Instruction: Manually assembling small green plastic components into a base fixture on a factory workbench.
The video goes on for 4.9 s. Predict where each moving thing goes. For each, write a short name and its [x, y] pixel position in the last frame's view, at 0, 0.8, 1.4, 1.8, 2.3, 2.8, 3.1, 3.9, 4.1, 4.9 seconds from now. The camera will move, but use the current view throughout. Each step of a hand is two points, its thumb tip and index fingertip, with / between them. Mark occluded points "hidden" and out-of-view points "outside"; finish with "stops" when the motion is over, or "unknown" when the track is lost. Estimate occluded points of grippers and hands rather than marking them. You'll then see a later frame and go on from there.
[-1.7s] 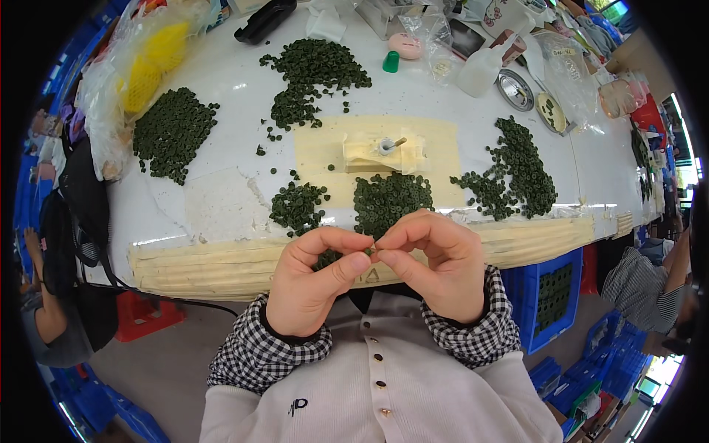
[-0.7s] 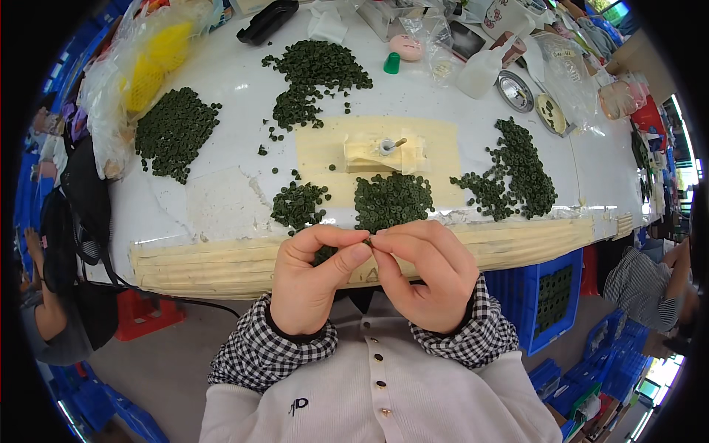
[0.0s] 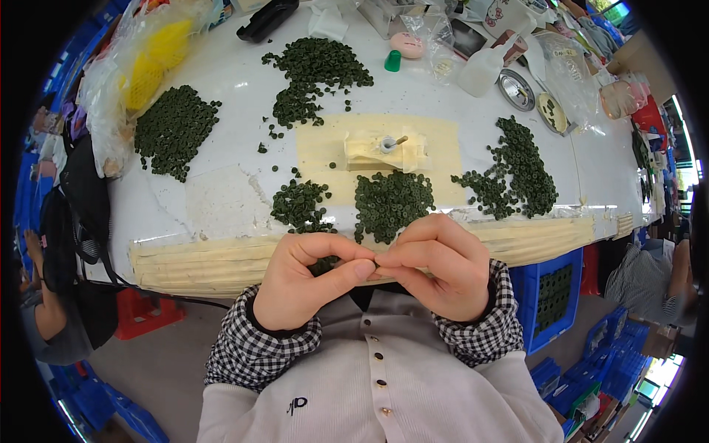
small dark green plastic cap: [376, 264] [355, 238] hidden hidden hidden hidden hidden hidden hidden hidden
small dark green plastic cap: hidden hidden hidden hidden hidden hidden [360, 247] [367, 250] [367, 251] [375, 276]
handful of dark green plastic caps: [323, 265] [308, 254] [281, 267] [324, 270] [328, 248] [326, 246] [327, 249] [324, 255] [321, 257] [331, 263]
left hand: [366, 268]/[374, 262] [341, 245]/[348, 239] [278, 219]/[299, 207] [332, 225]/[360, 236] [341, 241]/[357, 240] [344, 246]/[351, 237] [343, 249]/[356, 236] [358, 262]/[358, 239] [361, 266]/[358, 243] [372, 280]/[368, 268]
right hand: [384, 267]/[387, 253] [385, 256]/[386, 245] [393, 246]/[399, 241] [403, 243]/[400, 233] [398, 248]/[396, 236] [391, 249]/[392, 239] [391, 255]/[388, 242] [386, 250]/[391, 242] [385, 250]/[389, 243] [386, 277]/[384, 267]

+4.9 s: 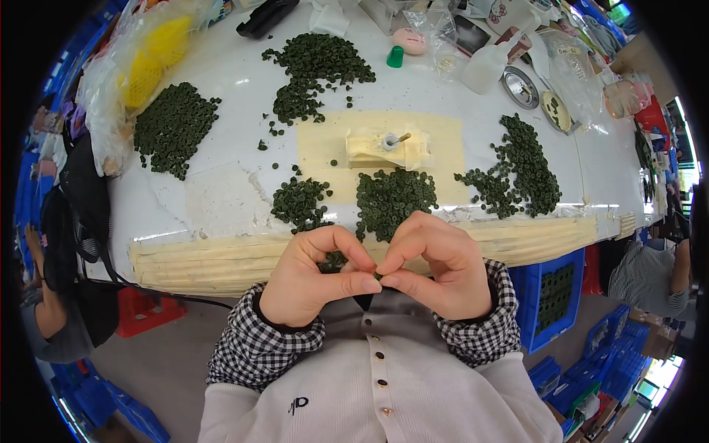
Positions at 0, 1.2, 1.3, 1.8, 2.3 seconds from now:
small dark green plastic cap: [377, 276] [365, 258] [363, 258] hidden hidden
handful of dark green plastic caps: [332, 262] [316, 266] [314, 266] [255, 240] [237, 246]
left hand: [374, 280]/[370, 267] [356, 264]/[358, 259] [355, 262]/[357, 257] [291, 219]/[289, 219] [229, 194]/[242, 175]
right hand: [388, 277]/[386, 266] [378, 263]/[376, 252] [375, 262]/[373, 252] [396, 236]/[390, 224] [430, 294]/[427, 281]

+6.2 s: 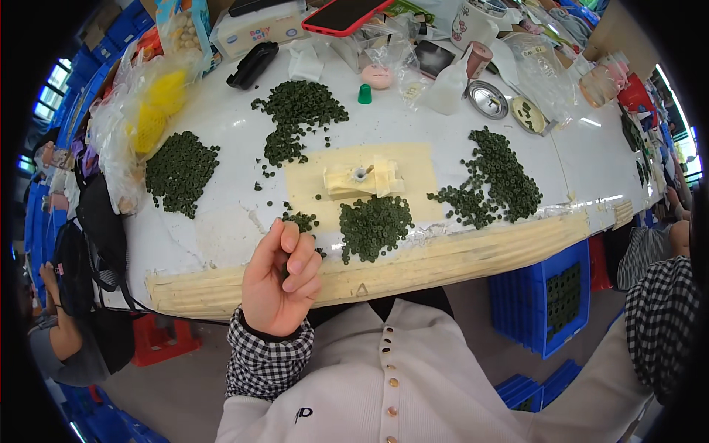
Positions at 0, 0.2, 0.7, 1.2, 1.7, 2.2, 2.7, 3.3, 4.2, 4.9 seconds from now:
small dark green plastic cap: hidden hidden hidden hidden hidden hidden hidden [353, 233] [361, 245] [366, 250]
handful of dark green plastic caps: [284, 271] [286, 270] [292, 267] [300, 276] [308, 277] hidden hidden hidden [322, 257] [325, 261]
left hand: [274, 223]/[284, 246] [274, 225]/[282, 248] [283, 224]/[293, 246] [301, 231]/[320, 223] [309, 237]/[336, 234] [292, 234]/[312, 223] [313, 240]/[330, 223] [338, 240]/[353, 220] [350, 252]/[356, 234] [359, 261]/[359, 243]

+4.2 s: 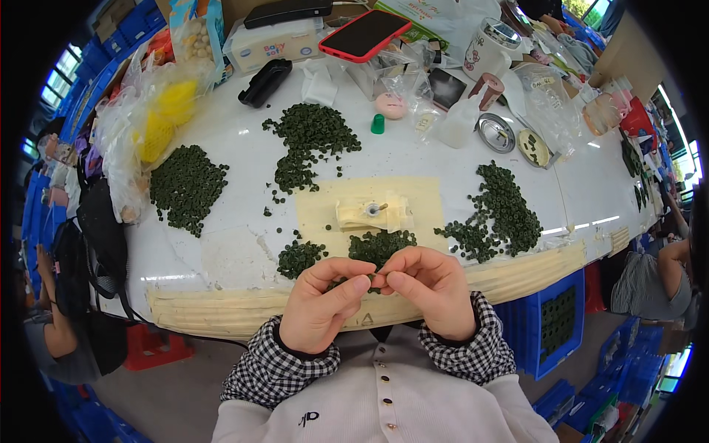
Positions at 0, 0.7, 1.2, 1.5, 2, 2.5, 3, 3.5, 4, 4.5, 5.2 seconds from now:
small dark green plastic cap: [371, 277] [375, 281] [375, 281] [378, 285] [380, 293] [375, 288] [372, 287] [371, 287] [371, 294] [368, 291] hidden
handful of dark green plastic caps: [332, 287] [335, 290] [332, 290] [333, 293] [336, 298] [333, 298] [331, 298] [331, 296] [330, 302] [327, 302] [261, 289]
left hand: [360, 283]/[367, 266] [368, 291]/[368, 274] [371, 290]/[369, 273] [370, 294]/[372, 278] [369, 297]/[375, 294] [366, 294]/[372, 289] [366, 293]/[371, 290] [364, 293]/[371, 289] [365, 298]/[367, 296] [358, 296]/[363, 296] [269, 256]/[280, 243]
right hand: [393, 281]/[385, 271] [389, 283]/[391, 275] [388, 284]/[389, 276] [388, 290]/[389, 281] [385, 294]/[391, 281] [387, 292]/[386, 281] [384, 288]/[383, 281] [382, 289]/[380, 280] [382, 299]/[376, 289] [379, 296]/[373, 286] [406, 279]/[408, 271]

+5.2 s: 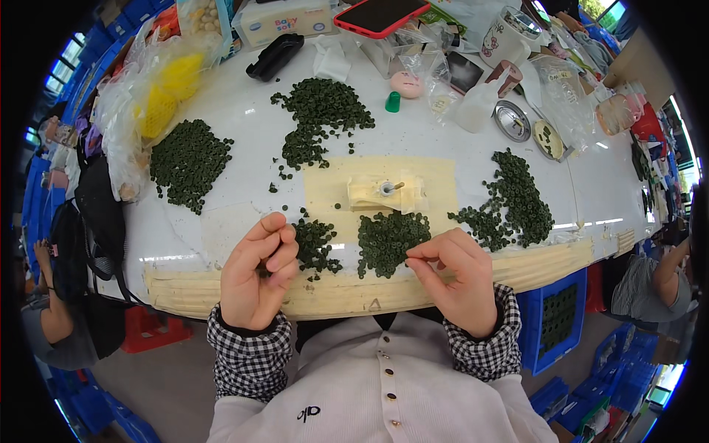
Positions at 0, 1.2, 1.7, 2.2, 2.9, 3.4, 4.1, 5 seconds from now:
small dark green plastic cap: hidden hidden hidden [377, 268] [386, 272] [385, 267] [390, 275] [389, 279]
handful of dark green plastic caps: [264, 269] hidden hidden hidden [349, 275] [342, 276] [345, 281] [342, 288]
left hand: [273, 234]/[286, 221] [358, 266]/[370, 257] [366, 273]/[381, 258] [363, 271]/[378, 255] [374, 278]/[380, 260] [377, 277]/[377, 258] [381, 279]/[389, 276] [380, 282]/[385, 282]
right hand: [417, 264]/[420, 255] [412, 267]/[410, 255] [406, 271]/[402, 254] [406, 277]/[405, 264] [401, 274]/[401, 263] [400, 272]/[399, 261] [400, 281]/[407, 272] [395, 285]/[402, 276]

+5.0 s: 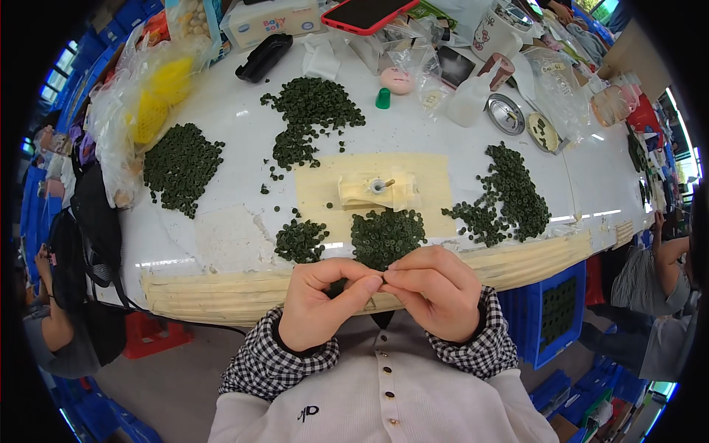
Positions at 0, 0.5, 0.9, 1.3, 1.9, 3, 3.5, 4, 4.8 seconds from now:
small dark green plastic cap: [382, 278] [383, 279] [380, 278] [374, 276] [347, 261] [323, 253] [320, 252] [314, 250] hidden
handful of dark green plastic caps: [336, 288] [336, 286] [334, 286] [331, 284] [308, 275] hidden hidden hidden [248, 275]
left hand: [374, 281]/[379, 281] [374, 283]/[378, 278] [370, 282]/[376, 276] [367, 279]/[372, 274] [340, 267]/[346, 263] [312, 257]/[320, 252] [308, 256]/[317, 251] [304, 253]/[309, 250] [253, 239]/[261, 218]
right hand: [389, 284]/[395, 274] [394, 282]/[393, 270] [392, 283]/[387, 270] [386, 281]/[383, 270] [401, 268]/[394, 255] outside unknown

